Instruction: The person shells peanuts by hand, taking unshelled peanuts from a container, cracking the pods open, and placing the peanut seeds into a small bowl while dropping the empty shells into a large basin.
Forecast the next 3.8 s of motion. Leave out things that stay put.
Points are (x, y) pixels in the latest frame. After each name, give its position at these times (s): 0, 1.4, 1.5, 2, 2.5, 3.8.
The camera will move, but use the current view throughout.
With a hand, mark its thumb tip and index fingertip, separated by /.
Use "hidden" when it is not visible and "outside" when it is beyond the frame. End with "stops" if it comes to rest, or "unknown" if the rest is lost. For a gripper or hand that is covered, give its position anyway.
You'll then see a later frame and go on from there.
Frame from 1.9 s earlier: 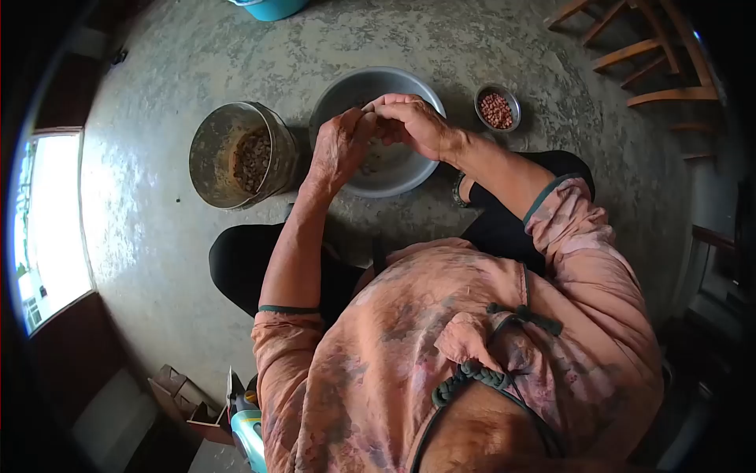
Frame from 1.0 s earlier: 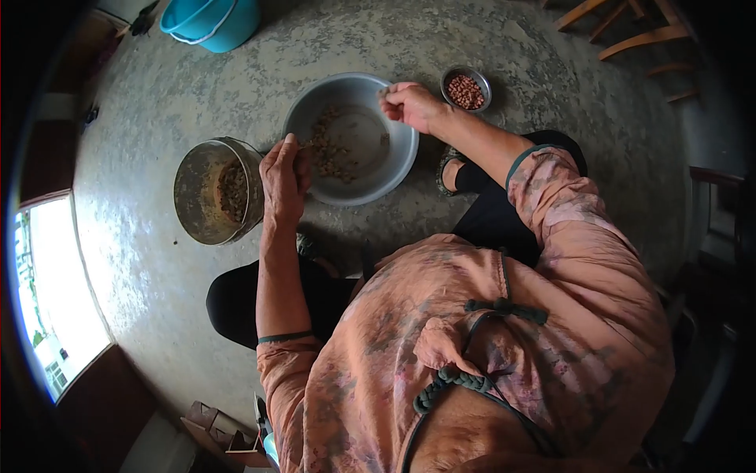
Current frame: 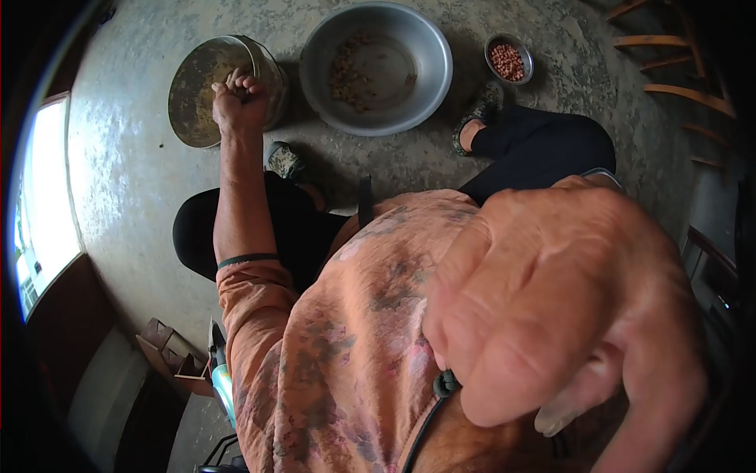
handful of unshelled peanuts: (241, 90) (367, 89) (368, 87) hidden hidden hidden
peanut pod: hidden (376, 92) (374, 91) (370, 51) (374, 54) (376, 58)
left hand: (215, 83)/(236, 70) (298, 39)/(387, 43) (303, 38)/(388, 43) (353, 53)/(370, 59) (362, 57)/(373, 64) (369, 55)/(378, 71)
right hand: (546, 454)/(508, 444) (373, 77)/(362, 70) (374, 74)/(364, 67) (378, 49)/(372, 44) (376, 55)/(381, 53) (383, 64)/(384, 62)

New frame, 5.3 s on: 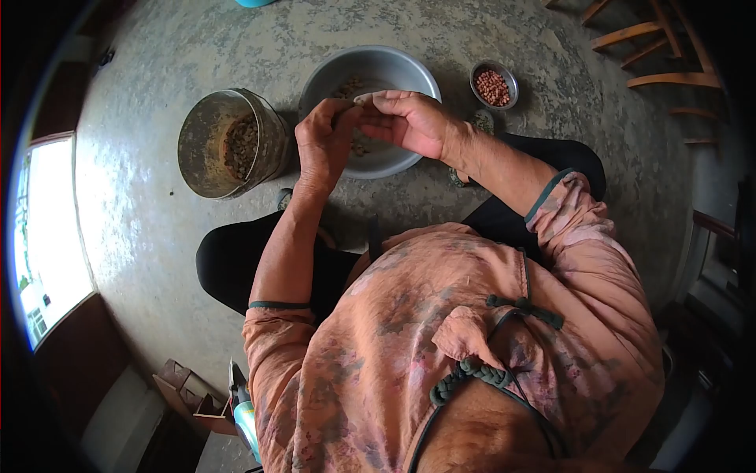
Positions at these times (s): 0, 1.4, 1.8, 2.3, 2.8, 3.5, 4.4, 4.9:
peanut pod: (358, 103) (355, 108) (357, 108) (353, 112) (351, 115) (354, 121) (359, 121) (359, 116)
left hand: (354, 110)/(349, 109) (349, 112)/(350, 125) (361, 124)/(353, 121) (350, 120)/(348, 123) (345, 118)/(346, 125) (349, 122)/(348, 135) (357, 126)/(355, 132) (361, 134)/(353, 129)
right hand: (377, 95)/(362, 102) (362, 104)/(358, 107) (373, 97)/(356, 109) (364, 108)/(354, 111) (363, 111)/(355, 110) (362, 117)/(355, 119) (365, 112)/(360, 111) (369, 105)/(353, 118)

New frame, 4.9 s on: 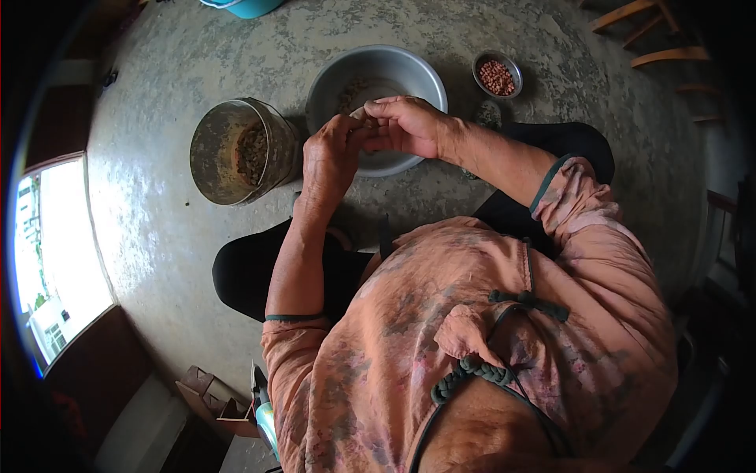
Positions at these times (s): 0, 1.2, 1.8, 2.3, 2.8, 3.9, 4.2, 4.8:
left hand: (364, 131)/(356, 127) (347, 122)/(349, 126) (348, 118)/(353, 126) (349, 120)/(354, 129) (346, 121)/(350, 132) (364, 125)/(354, 125) (364, 127)/(352, 126) (371, 133)/(361, 125)
right hand: (369, 103)/(354, 117) (362, 116)/(352, 112) (360, 121)/(353, 117) (361, 120)/(355, 118) (362, 119)/(356, 117) (370, 114)/(361, 108) (368, 115)/(361, 108) (371, 122)/(362, 110)

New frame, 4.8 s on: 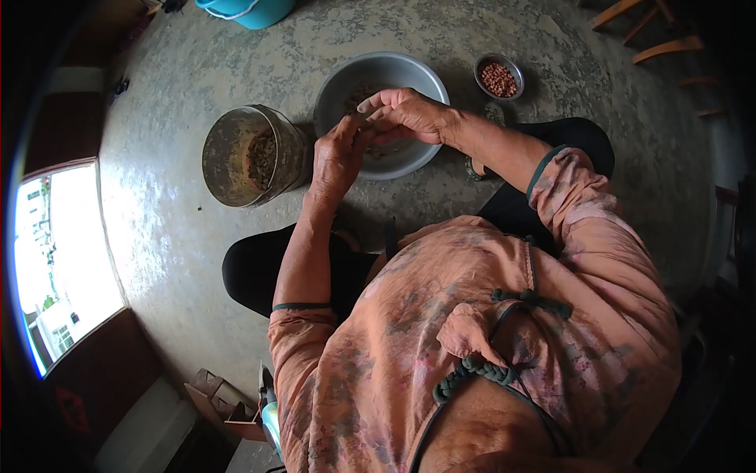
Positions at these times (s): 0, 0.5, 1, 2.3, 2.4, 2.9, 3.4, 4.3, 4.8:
left hand: (371, 132)/(362, 125) (349, 119)/(353, 125) (249, 144)/(255, 146) (313, 73)/(321, 75) (319, 66)/(327, 69) (349, 70)/(357, 70) (293, 66)/(299, 63) (253, 99)/(261, 92) (294, 99)/(299, 94)
right hand: (372, 122)/(364, 111) (371, 118)/(358, 107) (368, 109)/(359, 103) (400, 99)/(395, 93) (414, 98)/(411, 93) (488, 84)/(490, 80) (430, 68)/(427, 64) (350, 138)/(344, 128) (358, 134)/(356, 129)

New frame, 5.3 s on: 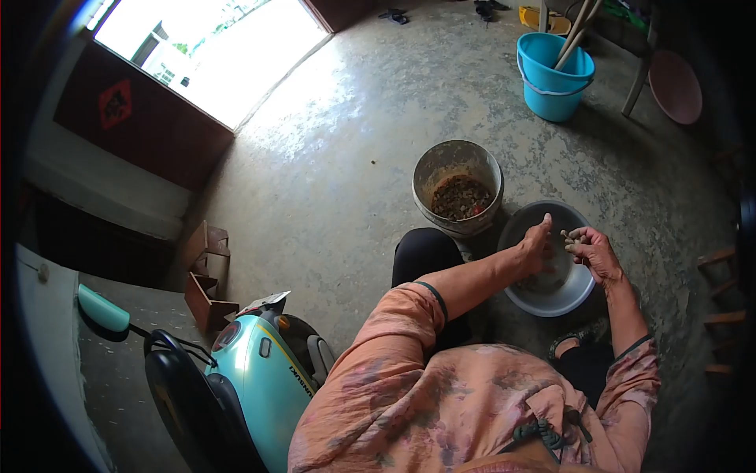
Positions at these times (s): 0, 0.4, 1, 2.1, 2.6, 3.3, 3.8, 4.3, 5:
handful of unshelled peanuts: (571, 240) (577, 248) (585, 221) (574, 217) (572, 219) (575, 222) (569, 225) (567, 212) (570, 209)
peanut pod: hidden hidden hidden (600, 212) (589, 203) (596, 211) (588, 217) stops
left hand: (549, 214)/(554, 235) (574, 214)/(596, 232) (580, 193)/(599, 205) (584, 209)/(585, 215) (582, 201)/(583, 209) (583, 205)/(584, 215) (578, 207)/(580, 217) (580, 219)/(577, 221) (584, 215)/(578, 222)
right hand: (572, 247)/(573, 236) (578, 252)/(575, 237) (602, 212)/(600, 206) (599, 214)/(605, 214) (594, 210)/(593, 206) (597, 215)/(594, 214) (588, 221)/(589, 223) (581, 223)/(585, 222) (588, 223)/(586, 219)

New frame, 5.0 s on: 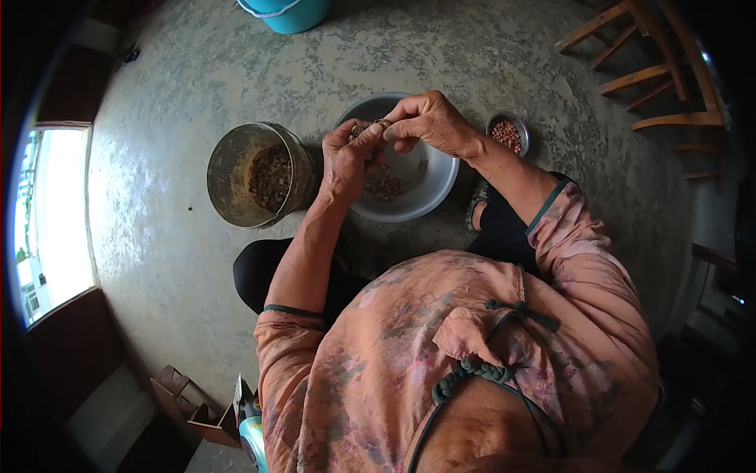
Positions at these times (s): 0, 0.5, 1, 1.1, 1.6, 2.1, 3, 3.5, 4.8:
handful of unshelled peanuts: (357, 132) (351, 131) (362, 128) (365, 130) (365, 134) (364, 134) (355, 133) (357, 134) (378, 139)
peanut pod: (384, 124) (378, 120) (381, 118) (381, 121) (383, 126) (383, 126) (376, 119) (381, 123) (402, 130)
left hand: (378, 126)/(377, 137) (369, 119)/(372, 130) (389, 129)/(380, 132) (394, 135)/(383, 133) (393, 138)/(385, 135) (389, 138)/(380, 138) (380, 128)/(376, 130) (387, 134)/(381, 132) (406, 140)/(401, 141)
right hand: (389, 132)/(385, 127) (384, 125)/(379, 122) (387, 119)/(386, 120) (388, 122)/(388, 123) (391, 129)/(388, 129) (392, 124)/(387, 126) (399, 109)/(393, 112) (401, 116)/(402, 103) (494, 121)/(495, 118)

